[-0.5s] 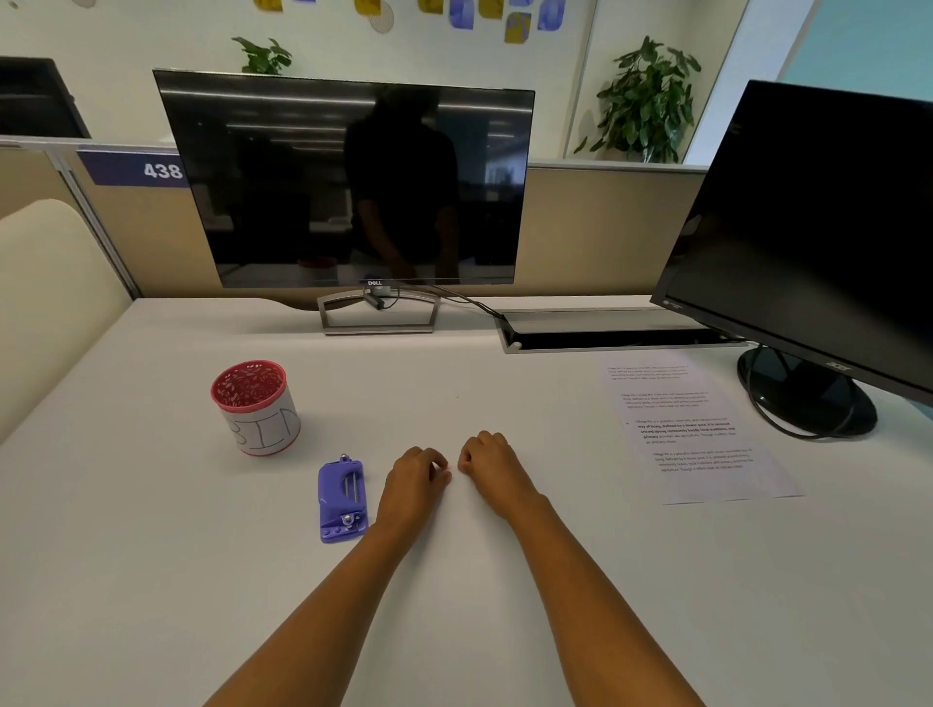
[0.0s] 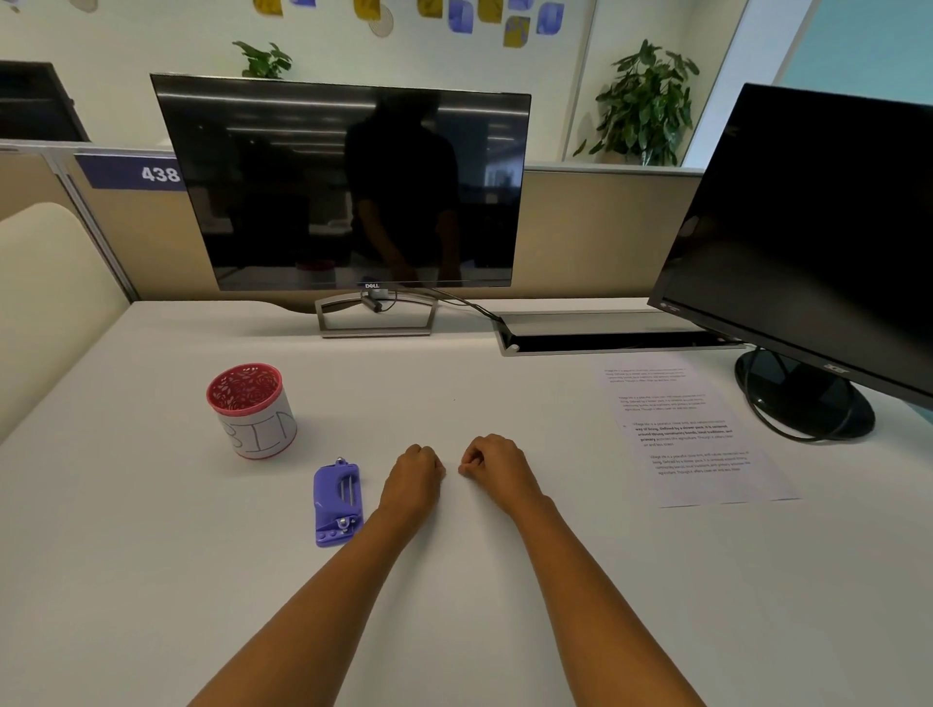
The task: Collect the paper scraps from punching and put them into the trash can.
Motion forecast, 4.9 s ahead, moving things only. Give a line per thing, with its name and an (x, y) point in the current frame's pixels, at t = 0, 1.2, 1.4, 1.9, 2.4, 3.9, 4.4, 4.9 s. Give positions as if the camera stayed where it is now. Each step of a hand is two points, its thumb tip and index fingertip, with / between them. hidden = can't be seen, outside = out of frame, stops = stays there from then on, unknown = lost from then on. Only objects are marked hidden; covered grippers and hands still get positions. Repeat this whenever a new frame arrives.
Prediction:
left hand: (433, 463)/(431, 467) (315, 381)/(314, 377) (249, 357)/(245, 357) (217, 363)/(219, 368) (227, 363)/(227, 367) (421, 365)/(420, 366) (442, 359)/(438, 358) (450, 355)/(449, 356)
right hand: (469, 462)/(469, 461) (379, 400)/(381, 392) (323, 370)/(328, 363) (255, 361)/(255, 360) (262, 353)/(275, 353) (465, 395)/(467, 392) (462, 386)/(460, 386) (458, 389)/(462, 385)

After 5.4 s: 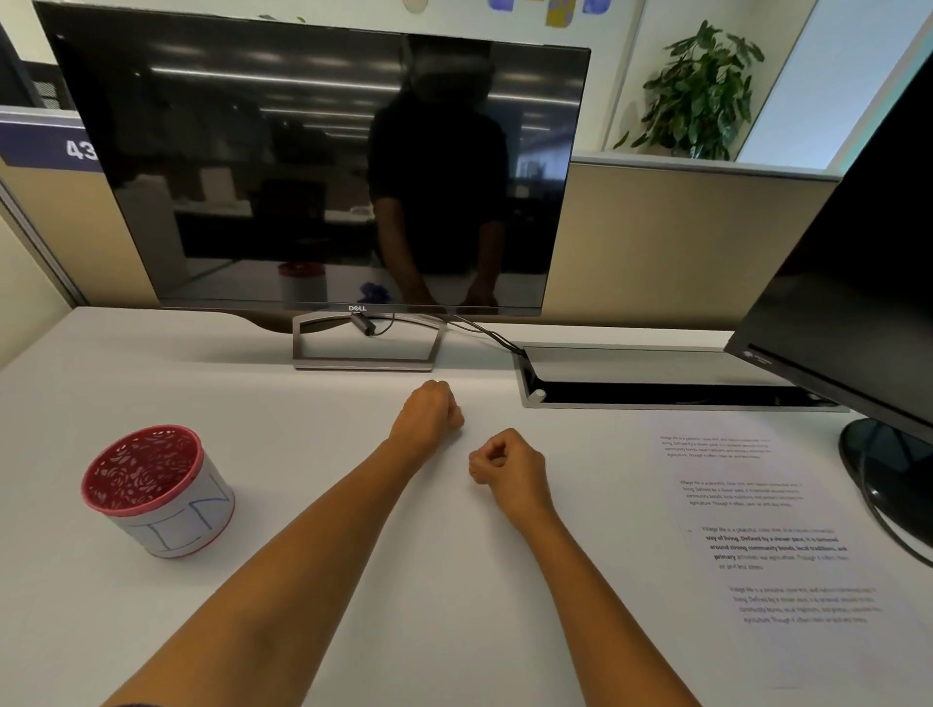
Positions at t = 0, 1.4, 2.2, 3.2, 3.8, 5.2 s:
left hand: (454, 409)/(447, 408) (419, 395)/(416, 379) (392, 391)/(389, 378) (373, 399)/(373, 389) (376, 396)/(375, 386) (110, 439)/(110, 442)
right hand: (477, 458)/(485, 458) (455, 464)/(463, 453) (462, 467)/(462, 468) (465, 460)/(463, 463) (457, 471)/(452, 461) (128, 435)/(163, 426)

